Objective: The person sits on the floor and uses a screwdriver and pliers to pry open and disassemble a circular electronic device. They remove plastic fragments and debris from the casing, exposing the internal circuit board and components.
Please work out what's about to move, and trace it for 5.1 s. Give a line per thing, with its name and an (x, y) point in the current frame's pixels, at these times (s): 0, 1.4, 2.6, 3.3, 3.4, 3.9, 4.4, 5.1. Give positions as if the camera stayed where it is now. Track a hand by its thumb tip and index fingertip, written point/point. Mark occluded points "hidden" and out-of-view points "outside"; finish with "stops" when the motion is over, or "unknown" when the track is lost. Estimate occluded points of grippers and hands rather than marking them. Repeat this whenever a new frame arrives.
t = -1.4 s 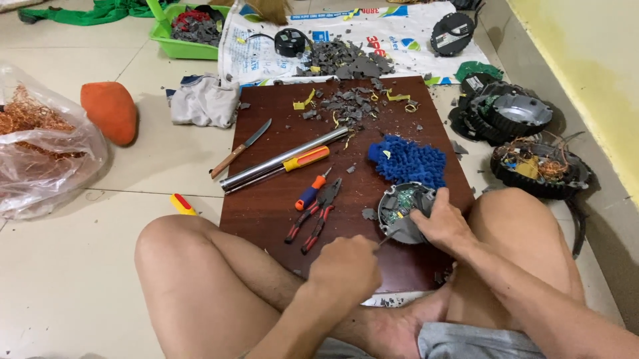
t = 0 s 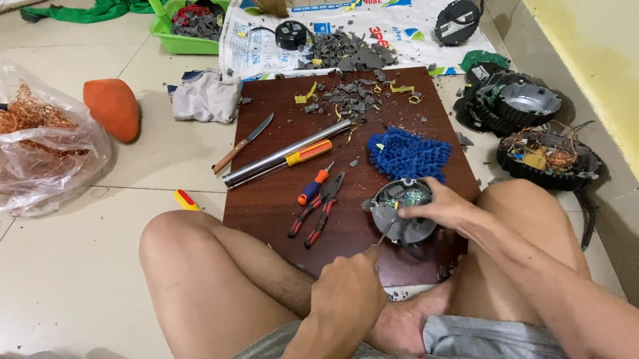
round gray device with circuit board: (403, 211) (417, 208) (421, 205) (415, 216) (414, 215) (407, 231) (413, 222) (406, 216)
long screwdriver with dark blue handle: (379, 242) (386, 237) (407, 238) (381, 227) (376, 233) (372, 244) (380, 232) (363, 236)
left hand: (368, 273)/(371, 257) (385, 258)/(384, 236) (413, 264)/(408, 244) (380, 231)/(386, 222) (375, 240)/(374, 225) (369, 262)/(371, 243) (379, 259)/(375, 235) (357, 250)/(356, 248)
right hand: (403, 213)/(412, 186) (426, 204)/(439, 187) (428, 202)/(446, 181) (420, 208)/(432, 184) (418, 210)/(430, 187) (396, 236)/(405, 193) (421, 195)/(433, 185) (413, 191)/(415, 189)

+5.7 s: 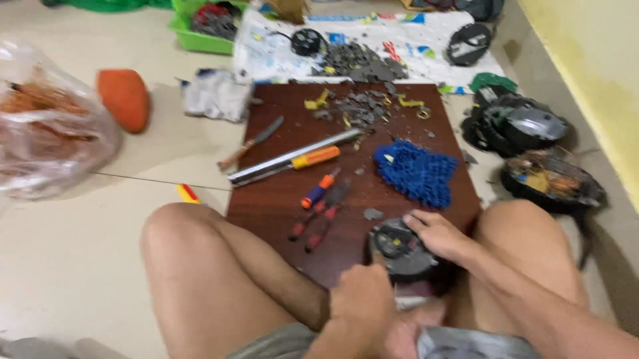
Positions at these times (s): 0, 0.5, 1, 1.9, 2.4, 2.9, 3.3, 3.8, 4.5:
round gray device with circuit board: (401, 249) (417, 226) (413, 229) (423, 219) (424, 219) (421, 224) (422, 224) (415, 223) (404, 223)
long screwdriver with dark blue handle: (377, 261) (350, 236) (369, 258) (376, 244) (379, 246) (372, 244) (384, 235) (370, 245) (361, 252)
left hand: (381, 284)/(375, 270) (349, 252)/(348, 241) (365, 272)/(363, 267) (374, 270)/(373, 256) (381, 257)/(380, 243) (368, 255)/(371, 248) (376, 257)/(374, 250) (352, 281)/(360, 249) (351, 280)/(355, 258)
right hand: (408, 214)/(405, 220) (420, 202)/(428, 195) (428, 209)/(428, 194) (445, 201)/(438, 189) (448, 200)/(442, 188) (439, 206)/(430, 200) (444, 205)/(434, 198) (431, 203)/(425, 192) (409, 226)/(424, 194)

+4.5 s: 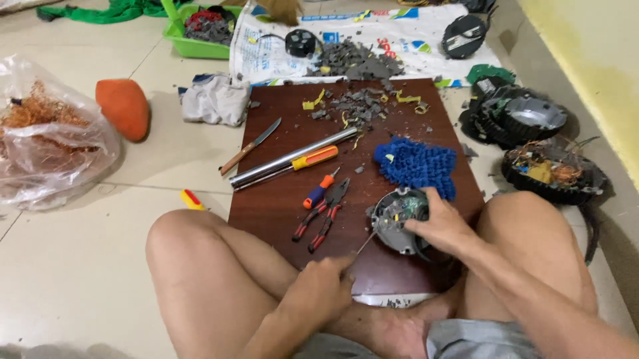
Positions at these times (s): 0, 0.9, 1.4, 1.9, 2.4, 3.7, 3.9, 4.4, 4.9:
round gray device with circuit board: (402, 219) (417, 210) (418, 213) (415, 215) (414, 217) (414, 218) (414, 220) (399, 179) (422, 188)
long screwdriver with dark blue handle: (359, 250) (376, 238) (380, 243) (374, 253) (382, 246) (378, 241) (369, 225) (337, 242) (341, 255)
left hand: (350, 279)/(353, 256) (360, 275)/(369, 242) (370, 274)/(371, 247) (366, 274)/(367, 267) (376, 266)/(378, 255) (375, 255)/(374, 252) (370, 237)/(370, 226) (335, 254)/(332, 247) (340, 265)/(333, 268)
right hand: (408, 222)/(421, 190) (426, 207)/(436, 181) (427, 211)/(440, 185) (422, 212)/(436, 189) (421, 213)/(433, 187) (420, 215)/(435, 188) (420, 215)/(439, 188) (406, 199)/(407, 159) (431, 184)/(457, 166)

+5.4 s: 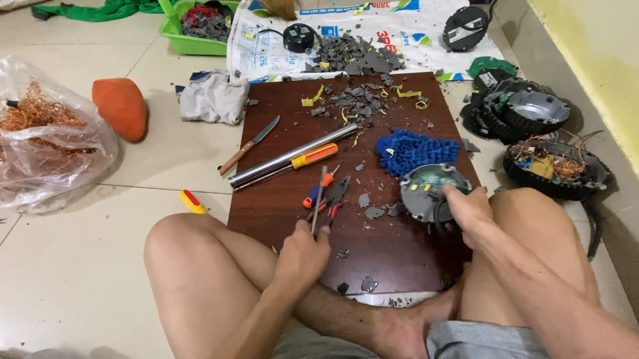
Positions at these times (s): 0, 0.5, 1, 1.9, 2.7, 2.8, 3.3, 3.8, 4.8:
round gray device with circuit board: (433, 193) (351, 237) (317, 209) (310, 209) (323, 216) (320, 219) (329, 224) (400, 217) (409, 218)
long screwdriver with dark blue handle: (316, 214) (311, 240) (286, 254) (285, 259) (291, 261) (290, 265) (294, 264) (366, 244) (365, 244)
blue microfiber mitt: (416, 151) (416, 151) (419, 167) (331, 260) (410, 146) (419, 130) (384, 134) (389, 121) (389, 121)
left hand: (325, 229)/(309, 234) (331, 240)/(331, 243) (294, 223)/(296, 233) (289, 225)/(293, 236) (299, 231)/(302, 241) (298, 231)/(302, 243) (307, 235)/(304, 245) (386, 230)/(380, 235) (370, 253)/(364, 255)
right hand: (443, 187)/(462, 191) (369, 213)/(383, 207) (425, 177)/(439, 159) (359, 260)/(350, 226) (415, 147)/(419, 141) (424, 136)/(436, 131) (389, 142)/(391, 133) (408, 218)/(414, 210) (427, 226)/(426, 216)

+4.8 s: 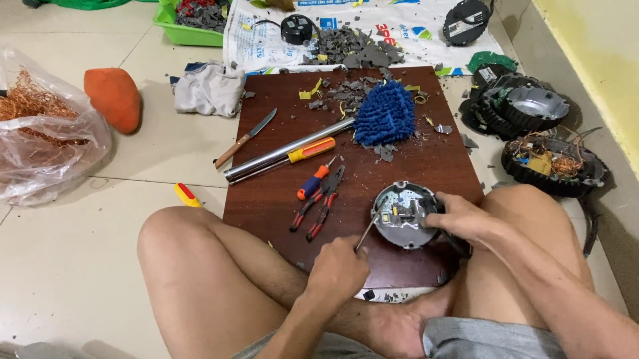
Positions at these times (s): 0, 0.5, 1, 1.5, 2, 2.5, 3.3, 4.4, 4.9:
long screwdriver with dark blue handle: (361, 239) (392, 255) (411, 234) (401, 244) (390, 253) (403, 242) (409, 244) (372, 233) (383, 229)
left hand: (366, 249)/(360, 251) (394, 267)/(395, 256) (417, 267)/(409, 262) (442, 274)/(436, 249) (382, 271)/(380, 257) (386, 283)/(387, 273) (413, 256)/(413, 245) (375, 241)/(373, 229) (369, 250)/(365, 242)
right hand: (424, 222)/(423, 212) (412, 231)/(425, 209) (415, 228)/(438, 216) (416, 232)/(431, 215) (418, 233)/(435, 213) (416, 232)/(435, 215) (417, 224)/(443, 213) (413, 225)/(443, 212) (408, 222)/(420, 193)

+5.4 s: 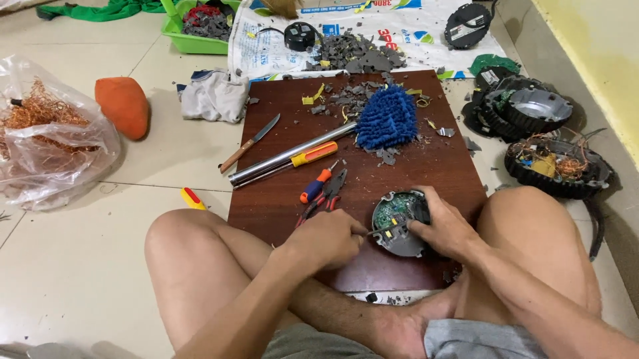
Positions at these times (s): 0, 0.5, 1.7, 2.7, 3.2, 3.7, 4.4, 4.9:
round gray device with circuit board: (401, 223) (404, 216) (407, 216) (403, 230) (407, 226) (405, 229) (411, 211) (404, 227)
long screwdriver with dark blue handle: (369, 233) (397, 234) (377, 224) (374, 237) (395, 247) (369, 234) (403, 232) (382, 233)
left hand: (358, 242)/(365, 234) (408, 261)/(401, 261) (377, 245)/(375, 232) (360, 250)/(371, 241) (393, 286)/(388, 273) (357, 246)/(373, 235) (398, 268)/(395, 251) (368, 248)/(379, 237)
right hand: (409, 224)/(414, 189) (413, 221)/(431, 199) (412, 218)/(439, 205) (411, 236)/(418, 206) (413, 235)/(420, 201) (415, 239)/(412, 206) (415, 221)/(440, 203) (408, 236)/(421, 208)

